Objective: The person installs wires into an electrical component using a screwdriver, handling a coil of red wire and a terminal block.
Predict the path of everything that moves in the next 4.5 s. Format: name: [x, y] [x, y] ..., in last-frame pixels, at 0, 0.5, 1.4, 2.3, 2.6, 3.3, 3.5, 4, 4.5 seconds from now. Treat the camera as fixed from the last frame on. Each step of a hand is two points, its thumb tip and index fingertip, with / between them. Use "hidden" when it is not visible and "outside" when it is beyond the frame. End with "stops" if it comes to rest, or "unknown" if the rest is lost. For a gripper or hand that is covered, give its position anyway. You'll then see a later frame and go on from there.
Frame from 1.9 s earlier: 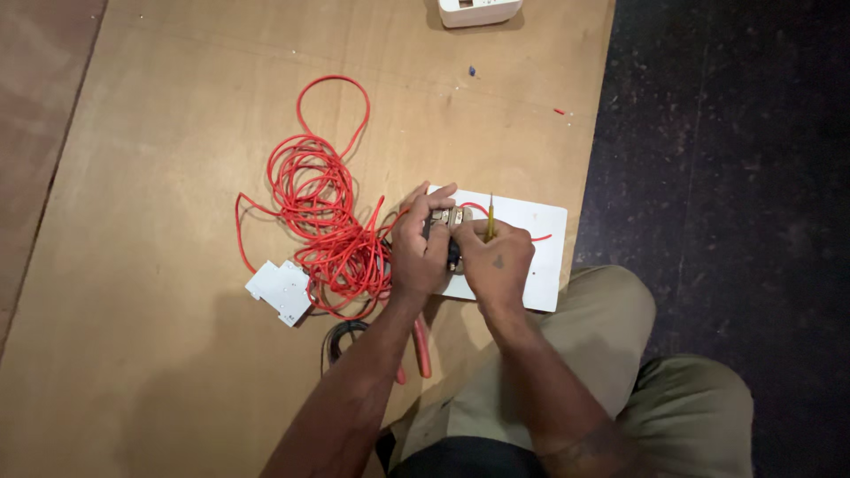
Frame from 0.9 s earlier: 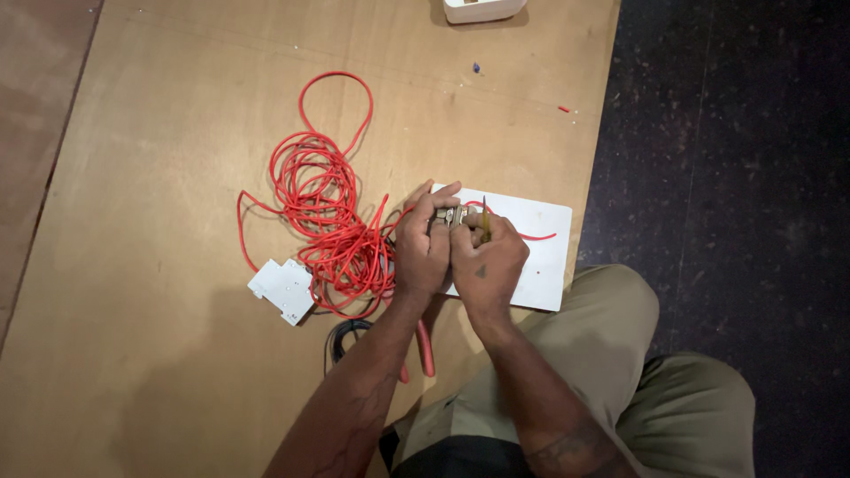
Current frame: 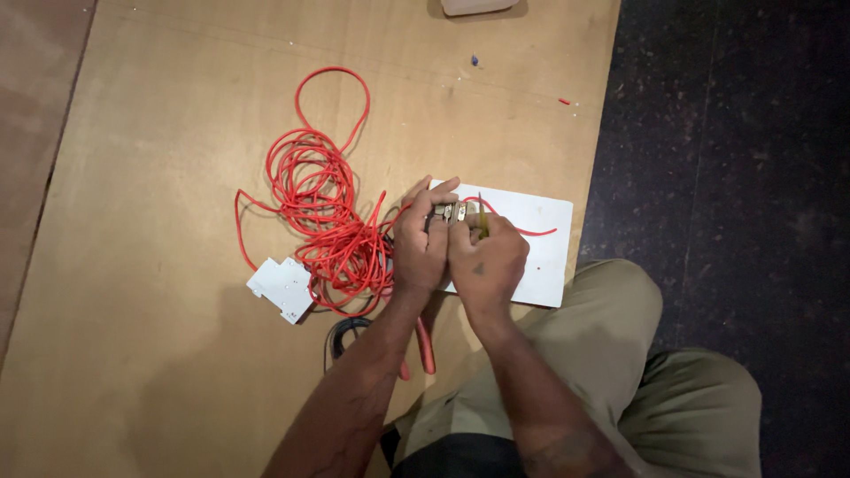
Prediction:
yellow screwdriver: [482, 223] [499, 226] [498, 206] [483, 194] [480, 197] hidden hidden hidden hidden
left hand: [438, 218]/[451, 199] [436, 216]/[451, 195] [432, 219]/[450, 183] [435, 220]/[450, 180] [434, 218]/[450, 178] [433, 219]/[449, 191] [434, 218]/[449, 191] [443, 204]/[443, 192] [425, 216]/[435, 186]
right hand: [463, 224]/[468, 222] [472, 226]/[476, 229] [482, 218]/[492, 195] [484, 205]/[486, 187] [476, 209]/[479, 190] [471, 204]/[470, 187] [471, 195]/[480, 193] [448, 208]/[453, 208] [454, 201]/[470, 203]

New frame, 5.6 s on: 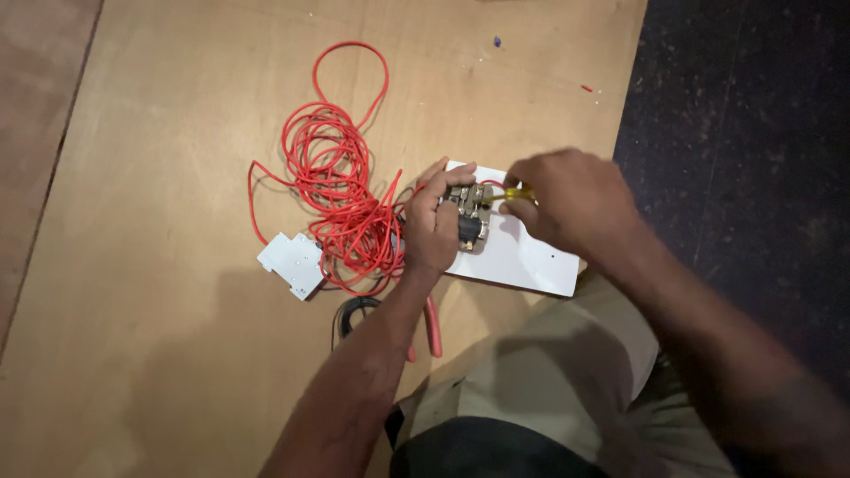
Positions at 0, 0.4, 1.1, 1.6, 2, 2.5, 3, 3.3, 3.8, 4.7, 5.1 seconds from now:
yellow screwdriver: [511, 194] [513, 205] [508, 216] [505, 225] [501, 231] [522, 227] [481, 234] [501, 214] [496, 246] [507, 212] [488, 216]
right hand: [510, 210]/[517, 192] [499, 215]/[512, 199] [499, 219]/[504, 220] [495, 228]/[502, 239] [489, 230]/[494, 223] [515, 237]/[520, 222] [474, 240]/[474, 225] [474, 224]/[481, 212] [471, 250]/[474, 229] [490, 224]/[506, 201] [490, 228]/[487, 214]

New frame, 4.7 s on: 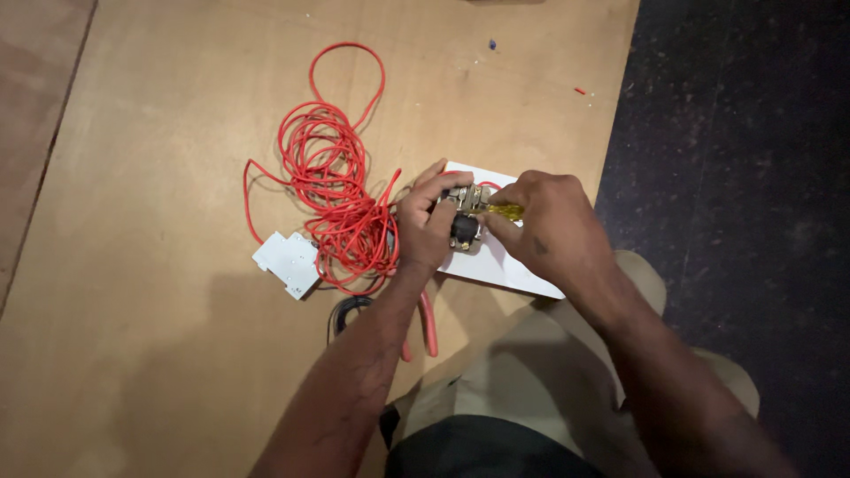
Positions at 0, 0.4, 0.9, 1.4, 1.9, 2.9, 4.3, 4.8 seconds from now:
yellow screwdriver: [502, 210] [483, 214] hidden hidden hidden [491, 162] hidden hidden
left hand: [447, 205]/[464, 178] [450, 204]/[464, 176] [437, 194]/[448, 165] [441, 191]/[454, 168] [438, 193]/[457, 177] stops
right hand: [485, 222]/[501, 200] [485, 226]/[482, 212] [454, 211]/[458, 207] [469, 221]/[479, 204] [464, 208]/[468, 197] [493, 175]/[490, 157] [465, 182]/[500, 156] [461, 186]/[491, 161]

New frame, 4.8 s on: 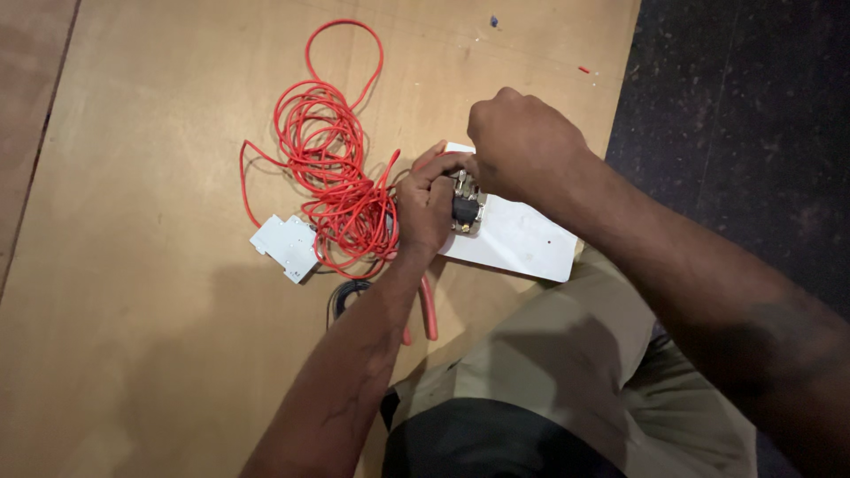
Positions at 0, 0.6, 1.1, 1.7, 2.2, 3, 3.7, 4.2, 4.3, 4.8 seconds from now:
yellow screwdriver: hidden hidden hidden [506, 161] [513, 168] hidden hidden [516, 154] [518, 154] [527, 155]
left hand: [441, 181]/[466, 164] [445, 176]/[460, 153] [449, 182]/[456, 177] [459, 173]/[453, 138] [479, 166]/[459, 167] [470, 173]/[456, 172] [467, 178]/[452, 176] [462, 170]/[445, 171] [462, 169]/[448, 172] [453, 174]/[443, 176]
right hand: [463, 171]/[494, 146] [483, 159]/[484, 146] [462, 180]/[468, 181] [480, 157]/[481, 142] [482, 175]/[477, 152] [482, 169]/[473, 149] [484, 190]/[480, 150] [477, 165]/[479, 150] stops

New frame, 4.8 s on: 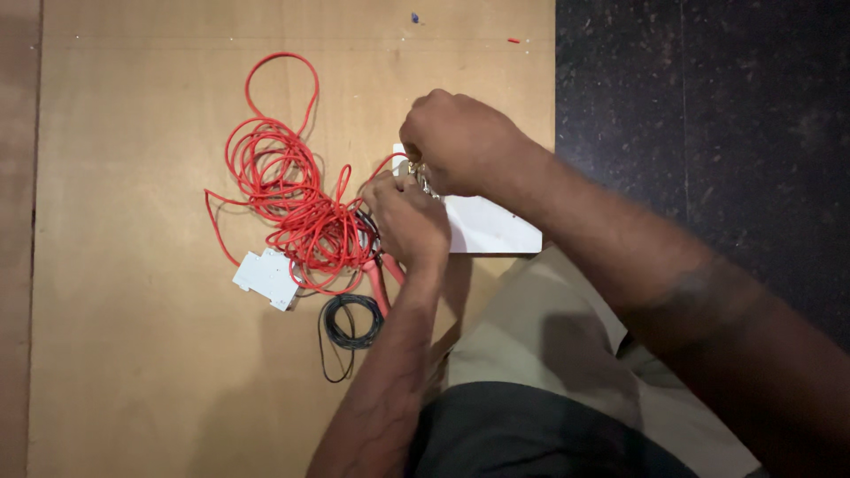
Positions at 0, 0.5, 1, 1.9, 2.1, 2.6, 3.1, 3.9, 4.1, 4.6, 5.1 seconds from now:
yellow screwdriver: [416, 167] [473, 157] [481, 206] [486, 232] stops
left hand: [411, 179]/[403, 183] [420, 180]/[415, 187] [421, 180]/[424, 195] [427, 188]/[431, 204] [427, 187]/[432, 202] [425, 184]/[419, 205] [417, 183]/[416, 194] [405, 188]/[391, 175] [409, 193]/[404, 181] [406, 206]/[409, 191] [411, 189]/[408, 178]
right hand: [429, 165]/[424, 157] [462, 167]/[472, 149] [456, 225]/[476, 203] [438, 189]/[431, 181] [440, 185]/[432, 181] [476, 189]/[476, 185] [476, 206]/[476, 197] [474, 202]/[472, 192] [454, 195]/[447, 180] [427, 199]/[437, 190] [432, 200]/[437, 192]

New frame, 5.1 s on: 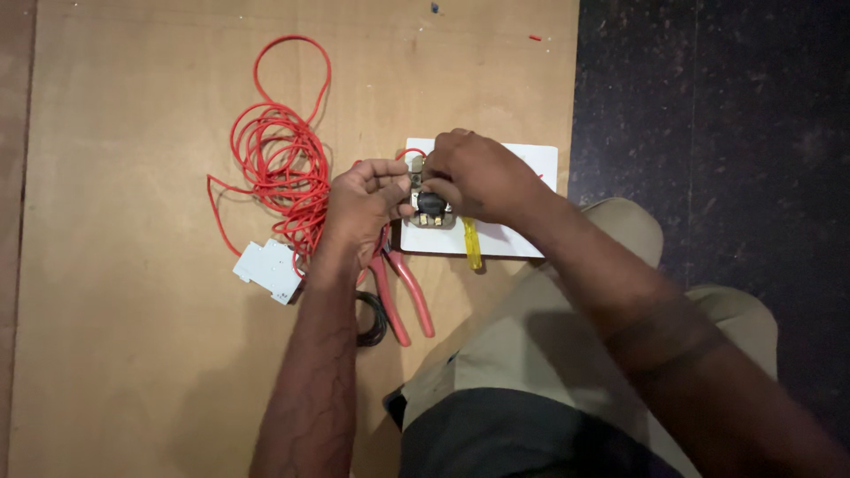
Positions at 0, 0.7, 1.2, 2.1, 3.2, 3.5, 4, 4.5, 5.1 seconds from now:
left hand: [409, 177]/[407, 166] [408, 176]/[403, 167] [386, 185]/[384, 175] [401, 173]/[398, 164] [427, 178]/[417, 165] [428, 177]/[412, 169] [425, 177]/[408, 167] [411, 173]/[388, 155] [423, 178]/[422, 181]
right hand: [431, 189]/[436, 181] [431, 179]/[442, 179] [481, 197]/[482, 190] [433, 163]/[433, 171] [437, 176]/[441, 142] [442, 181]/[435, 162] [447, 188]/[433, 167] [453, 187]/[434, 165] [454, 185]/[434, 166]

